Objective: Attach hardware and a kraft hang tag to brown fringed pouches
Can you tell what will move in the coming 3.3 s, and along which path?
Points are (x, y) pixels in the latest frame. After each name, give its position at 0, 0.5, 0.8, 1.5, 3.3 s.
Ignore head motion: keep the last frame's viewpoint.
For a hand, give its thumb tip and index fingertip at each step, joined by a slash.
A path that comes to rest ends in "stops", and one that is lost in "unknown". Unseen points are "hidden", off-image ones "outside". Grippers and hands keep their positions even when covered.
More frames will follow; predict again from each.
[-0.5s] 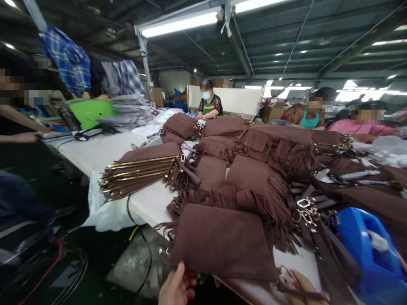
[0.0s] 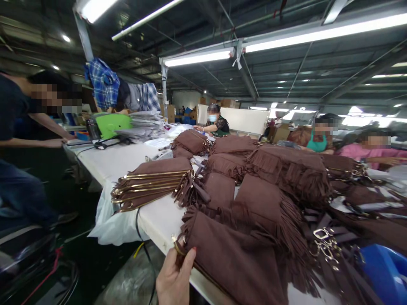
brown fringed pouch: (232, 263) (228, 239) (235, 246) (237, 260) hidden
left hand: (191, 250)/(186, 241) (211, 236)/(211, 222) (215, 236)/(218, 218) (211, 239)/(220, 225) unknown

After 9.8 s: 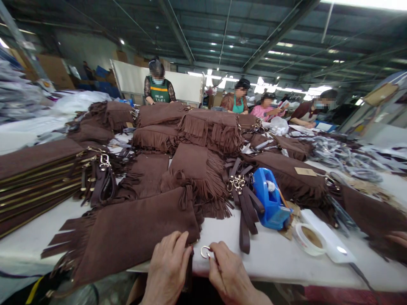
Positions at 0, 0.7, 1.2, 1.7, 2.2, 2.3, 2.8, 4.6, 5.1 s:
brown fringed pouch: (130, 233) (129, 238) (122, 240) (123, 240) (123, 239) (123, 239) (124, 238) (150, 240) (143, 234)
brown wrist strap with gold clasp: (207, 252) (211, 245) (206, 242) (202, 238) (196, 230) (196, 230) (193, 229) hidden hidden
left hand: (189, 248)/(188, 236) (189, 236)/(194, 239) (189, 246)/(192, 237) (184, 238)/(186, 241) (188, 237)/(186, 246) (187, 236)/(186, 246) (187, 237)/(186, 247) outside/(80, 304) (49, 248)/(68, 232)
right hand: (215, 259)/(207, 256) (218, 250)/(212, 249) (211, 246)/(206, 247) (208, 244)/(203, 244) (200, 235)/(197, 235) stops

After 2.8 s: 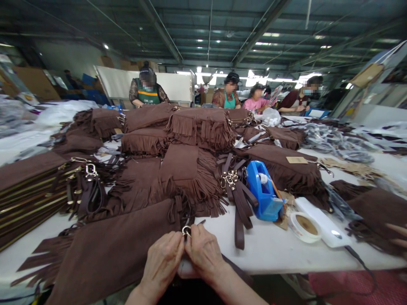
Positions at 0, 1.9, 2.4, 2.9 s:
brown fringed pouch: (111, 250) (143, 248) (130, 244) (115, 246)
left hand: (179, 240)/(180, 251) outside (16, 275)/(44, 252) (84, 239)/(53, 223)

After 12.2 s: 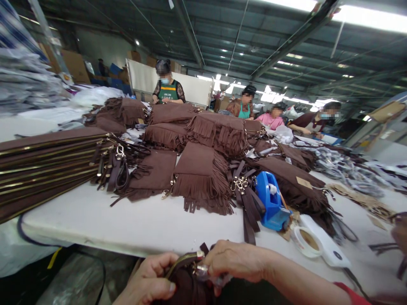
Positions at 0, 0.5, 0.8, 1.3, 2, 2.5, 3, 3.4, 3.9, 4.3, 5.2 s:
brown fringed pouch: (189, 284) (196, 291) (200, 298) (201, 297) (200, 301) outside outside outside (204, 304) (178, 301) (157, 203)
plastic-wrapped metal clasp: (203, 272) (209, 284) (209, 284) (212, 281) (208, 281) (209, 282) (207, 281) (210, 282) (214, 263) (215, 260) hidden
left hand: (173, 293)/(184, 275) (185, 298)/(190, 289) (198, 281)/(196, 292) (196, 283)/(196, 286) (199, 280)/(200, 283) (203, 279)/(202, 284) (204, 275)/(200, 282) (205, 279)/(204, 286) outside/(203, 276) outside (167, 239)/(166, 234)
right hand: (210, 287)/(227, 287) (210, 286)/(215, 291) (216, 295)/(225, 297) (219, 289)/(221, 298) (214, 289)/(214, 296) (213, 287)/(214, 297) (211, 289)/(203, 284) (211, 289)/(207, 291) (215, 271)/(208, 267) (216, 260)/(211, 255) unknown

